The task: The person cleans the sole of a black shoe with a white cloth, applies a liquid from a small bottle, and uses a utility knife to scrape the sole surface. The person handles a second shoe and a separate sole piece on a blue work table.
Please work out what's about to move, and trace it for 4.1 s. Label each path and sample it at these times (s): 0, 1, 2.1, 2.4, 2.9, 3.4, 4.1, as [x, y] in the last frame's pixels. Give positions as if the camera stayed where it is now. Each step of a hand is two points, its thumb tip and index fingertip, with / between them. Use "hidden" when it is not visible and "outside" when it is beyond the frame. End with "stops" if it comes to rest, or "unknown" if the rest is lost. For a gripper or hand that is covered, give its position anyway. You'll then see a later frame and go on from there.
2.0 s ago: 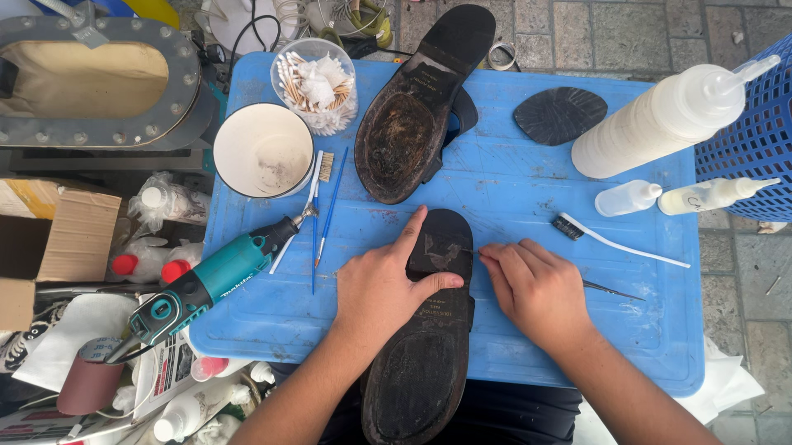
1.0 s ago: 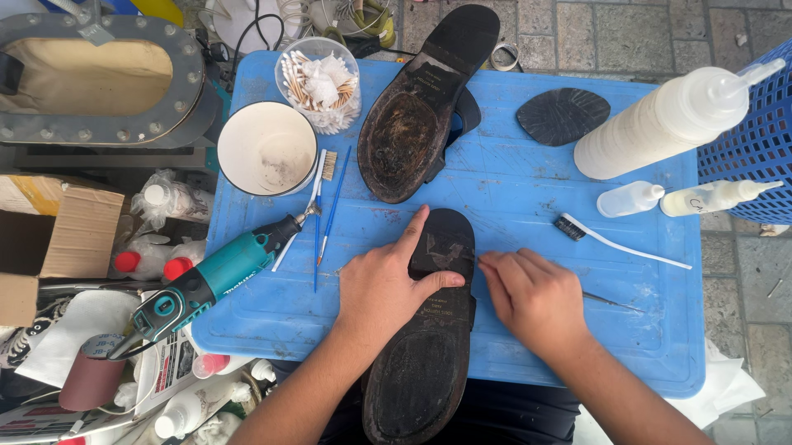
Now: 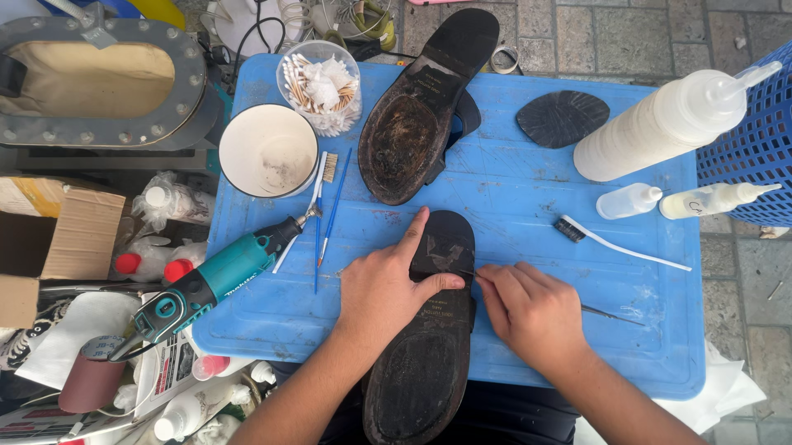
thin metal utility knife: [554, 298] [559, 287] [552, 286] [551, 288] [548, 285] [551, 288] [557, 281]

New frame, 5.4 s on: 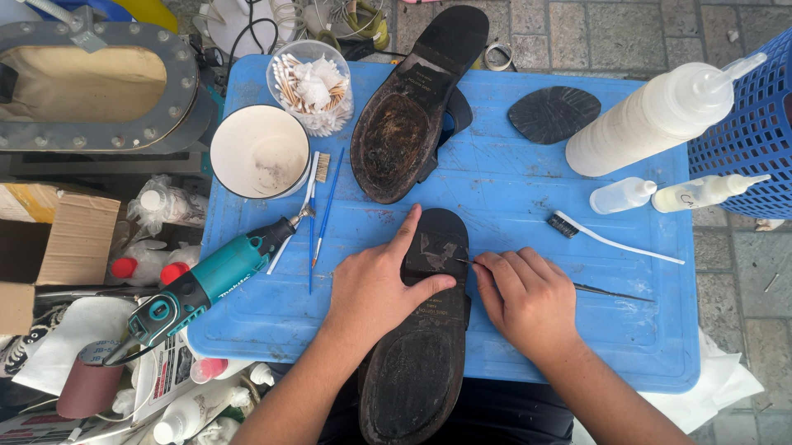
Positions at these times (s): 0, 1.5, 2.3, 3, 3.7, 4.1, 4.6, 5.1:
thin metal utility knife: [553, 281] [557, 295] [564, 277] stops
left hand: [458, 288]/[413, 204] [459, 287]/[418, 207] [466, 290]/[458, 230] [460, 282]/[472, 255] [414, 239]/[411, 236] [392, 238]/[394, 229] [402, 231]/[401, 224] [398, 235]/[393, 236]
right hand: [478, 267]/[482, 262] [483, 276]/[486, 275] [507, 255]/[509, 248] stops

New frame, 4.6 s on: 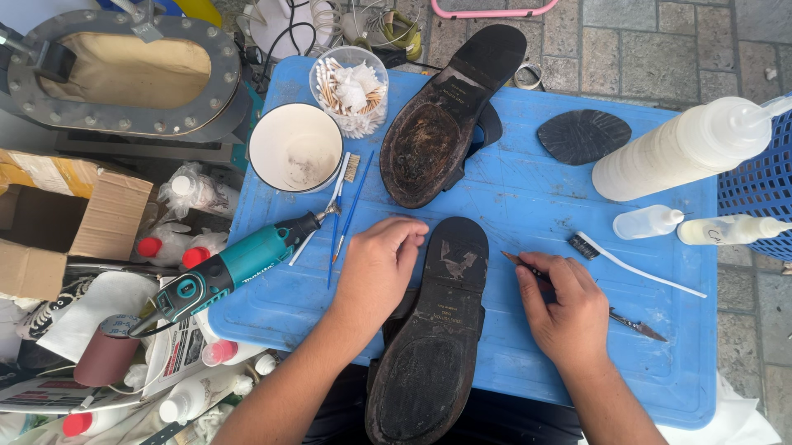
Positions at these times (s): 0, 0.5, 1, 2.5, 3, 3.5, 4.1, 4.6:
black sandal with worn patch on heel: [434, 331] [434, 331] [434, 331] [433, 331] [417, 315] [417, 297] stops
left hand: [420, 236]/[420, 229] [416, 240]/[410, 240] [463, 269]/[446, 245] [465, 292]/[422, 230] [453, 358]/[474, 245] [475, 344]/[476, 257] stops
right hand: [520, 267]/[526, 260] [520, 268]/[527, 259] [521, 265]/[527, 257] [521, 266]/[526, 256] [516, 303]/[517, 283] [510, 304]/[509, 290] [504, 300]/[505, 287] [502, 296]/[504, 285]

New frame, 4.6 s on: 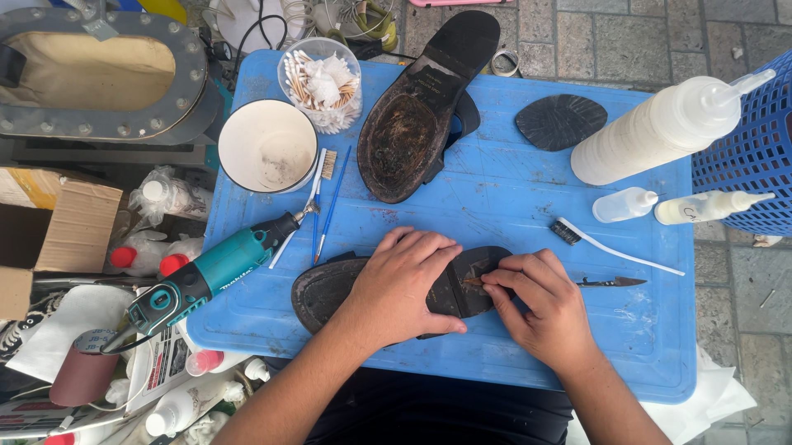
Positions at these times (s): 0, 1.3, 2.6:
thin metal utility knife: [556, 283] [567, 275] [563, 269]
right hand: [488, 288]/[490, 277] [479, 277]/[481, 269] [476, 268]/[480, 265]

